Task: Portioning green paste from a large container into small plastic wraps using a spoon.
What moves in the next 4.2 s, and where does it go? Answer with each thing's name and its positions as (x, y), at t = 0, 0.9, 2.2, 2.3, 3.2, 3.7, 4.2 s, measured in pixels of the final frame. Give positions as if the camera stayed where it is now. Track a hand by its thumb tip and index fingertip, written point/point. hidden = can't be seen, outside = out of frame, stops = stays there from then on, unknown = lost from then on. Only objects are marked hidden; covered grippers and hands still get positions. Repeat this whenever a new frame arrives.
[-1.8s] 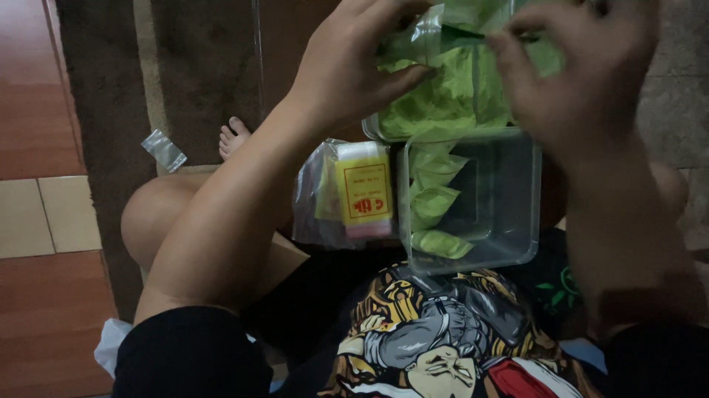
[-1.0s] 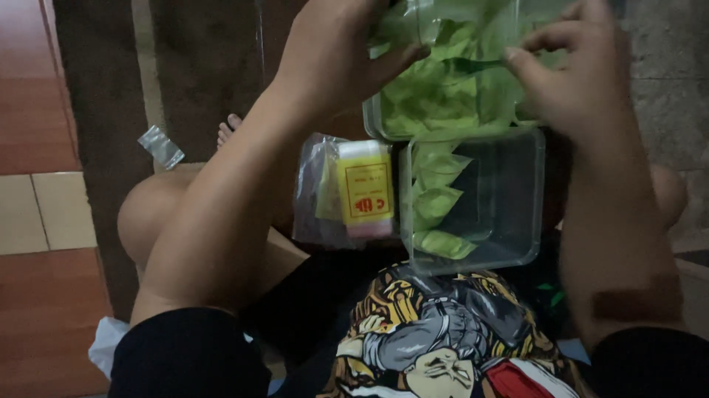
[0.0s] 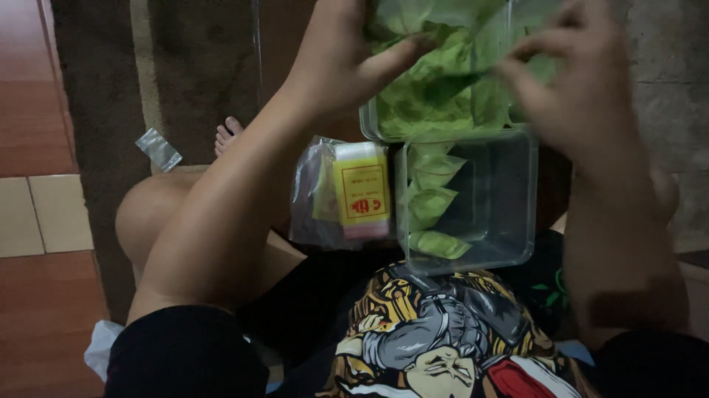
green plastic spoon: (474, 77) (442, 73) (473, 52) (476, 51) (502, 42) hidden hidden
small clear zip bag with green paste: (401, 18) outside outside outside (410, 5) (428, 22) (417, 11)
left hand: (429, 44)/outside (412, 12)/outside (407, 7)/(406, 20) (400, 10)/(407, 11) (421, 25)/outside (440, 58)/outside (437, 39)/outside
right hand: (499, 62)/(516, 54) (454, 64)/(470, 57) (486, 38)/(505, 31) (489, 44)/(505, 41) (519, 27)/(532, 30) unknown

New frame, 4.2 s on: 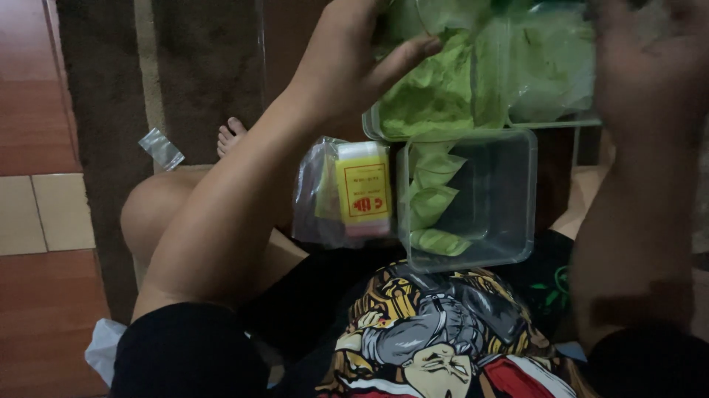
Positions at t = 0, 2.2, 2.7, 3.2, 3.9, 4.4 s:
green plastic spoon: hidden (489, 44) (532, 23) (484, 33) (488, 40) (488, 38)
small clear zip bag with green paste: (415, 17) (406, 25) (410, 26) (412, 36) (405, 36) (403, 36)
left hand: (434, 43)/outside (429, 48)/outside (434, 56)/outside (429, 63)/(425, 4) (420, 61)/(415, 1) (419, 64)/(411, 4)

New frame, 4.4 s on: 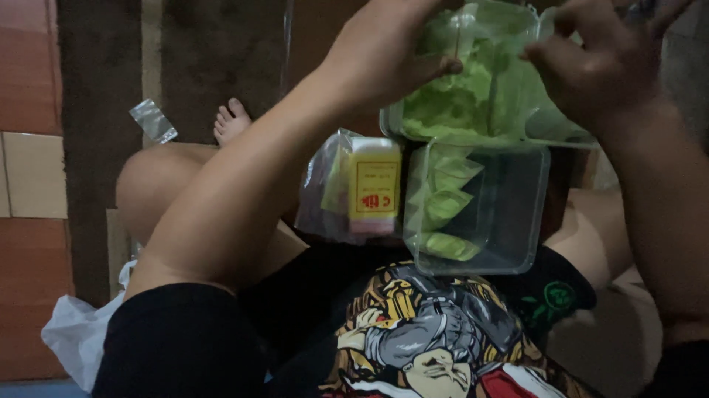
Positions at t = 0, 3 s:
green plastic spoon: (516, 52) (512, 114)
left hand: (455, 66)/(458, 4) (451, 69)/(442, 13)
right hand: (528, 45)/(534, 47) (528, 110)/(540, 111)

